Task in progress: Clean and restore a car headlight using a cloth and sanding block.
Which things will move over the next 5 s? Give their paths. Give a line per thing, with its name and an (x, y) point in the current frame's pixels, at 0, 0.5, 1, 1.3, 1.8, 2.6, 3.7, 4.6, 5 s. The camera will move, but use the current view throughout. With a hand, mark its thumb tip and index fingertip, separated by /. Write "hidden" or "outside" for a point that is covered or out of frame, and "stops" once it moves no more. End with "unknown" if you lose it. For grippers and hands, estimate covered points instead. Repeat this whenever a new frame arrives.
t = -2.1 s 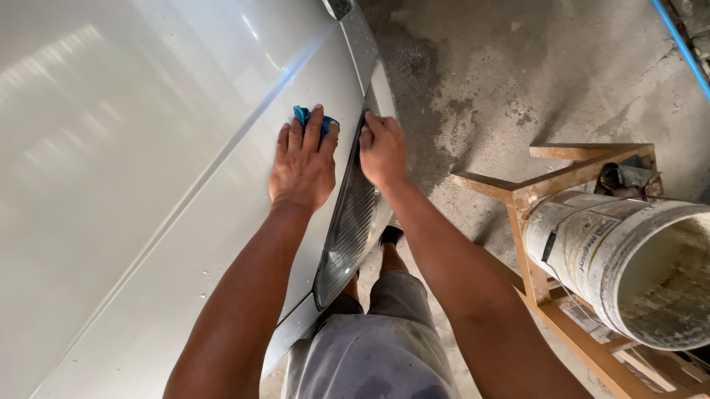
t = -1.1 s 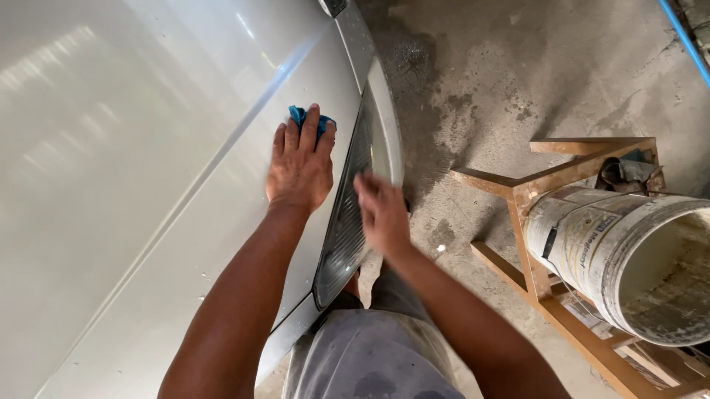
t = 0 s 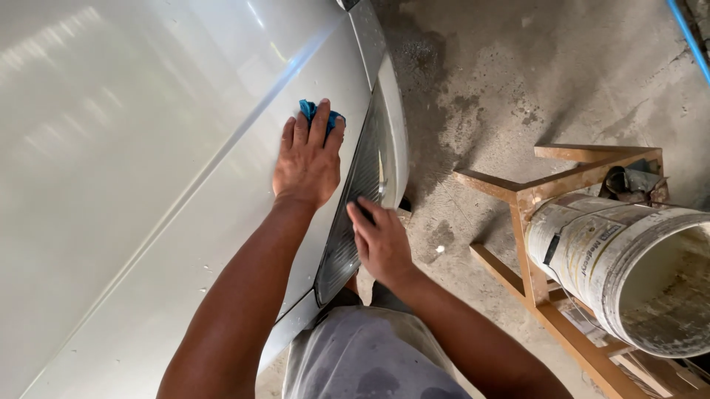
blue cloth: (319, 115) (320, 113) (319, 115) (320, 114) (319, 114) (320, 120) (320, 119) (318, 119) (402, 181)
dark sanding block: (364, 213) (359, 228) (360, 214) (376, 166) (380, 204) (376, 125) (378, 126) (388, 170) (449, 224)
left hand: (334, 154)/(338, 117) (334, 151)/(337, 116) (335, 152)/(339, 117) (334, 152)/(338, 116) (335, 151)/(338, 114) (333, 155)/(337, 122) (335, 154)/(338, 120) (332, 152)/(335, 118) (398, 218)/(403, 193)
right hand: (357, 230)/(350, 205) (354, 240)/(346, 215) (350, 240)/(345, 210) (375, 189)/(370, 163) (373, 223)/(369, 198) (372, 140)/(373, 117) (376, 142)/(374, 116) (384, 179)/(383, 159) (448, 214)/(443, 200)

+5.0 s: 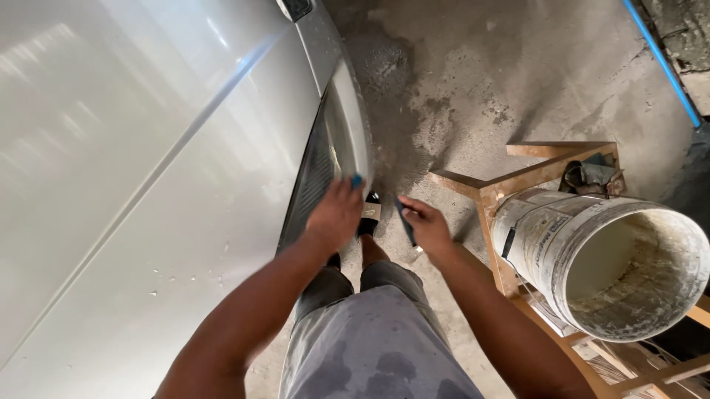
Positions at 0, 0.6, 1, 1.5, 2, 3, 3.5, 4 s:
blue cloth: (355, 183) (362, 165) (333, 94) (350, 245) (308, 232) (289, 249) (307, 219) (347, 170)
dark sanding block: (406, 223) (406, 223) (409, 214) (386, 215) (377, 240) (385, 246) (388, 240) (398, 240)
left hand: (352, 219)/(357, 195) (361, 189)/(362, 167) (340, 143)/(333, 126) (347, 259)/(352, 243) (294, 251)/(293, 234) (268, 249)/(261, 237) (319, 235)/(294, 200) (347, 201)/(340, 152)
right hand: (404, 213)/(400, 200) (405, 216)/(399, 204) (407, 204)/(402, 193) (389, 207)/(379, 194) (380, 231)/(371, 216) (387, 237)/(379, 223) (390, 229)/(381, 216) (402, 230)/(393, 218)

